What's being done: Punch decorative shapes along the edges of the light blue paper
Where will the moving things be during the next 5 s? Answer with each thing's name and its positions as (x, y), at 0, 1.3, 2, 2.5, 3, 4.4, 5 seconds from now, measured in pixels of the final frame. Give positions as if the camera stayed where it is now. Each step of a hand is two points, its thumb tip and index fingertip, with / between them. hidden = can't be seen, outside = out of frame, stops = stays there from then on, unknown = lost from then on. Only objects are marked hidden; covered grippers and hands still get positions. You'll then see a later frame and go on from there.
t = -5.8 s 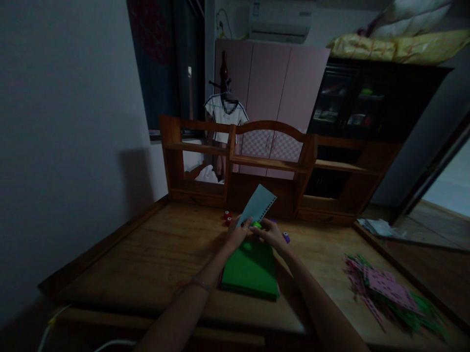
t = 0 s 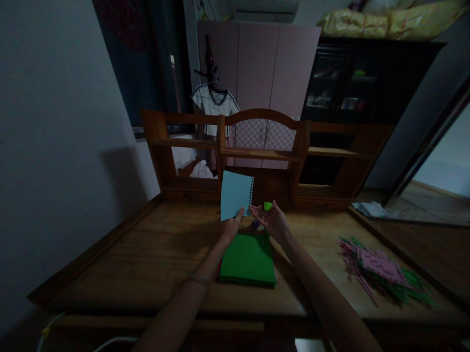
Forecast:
light blue paper sheet: (236, 196) (232, 195) (229, 195) (227, 195) (225, 194) hidden (223, 199)
green craft punch: (268, 206) (270, 205) (257, 212) (255, 211) (259, 209) (260, 216) hidden
right hand: (273, 202)/(264, 207) (275, 199)/(264, 207) (260, 210)/(256, 210) (259, 214)/(259, 211) (263, 210)/(261, 209) (261, 219)/(257, 214) (261, 227)/(253, 218)

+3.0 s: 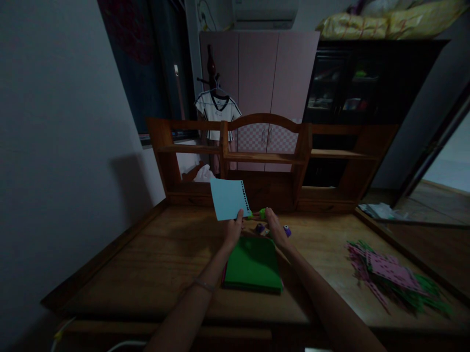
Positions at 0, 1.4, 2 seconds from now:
right hand: (267, 213)/(265, 213) (265, 222)/(261, 217) (266, 231)/(257, 222)

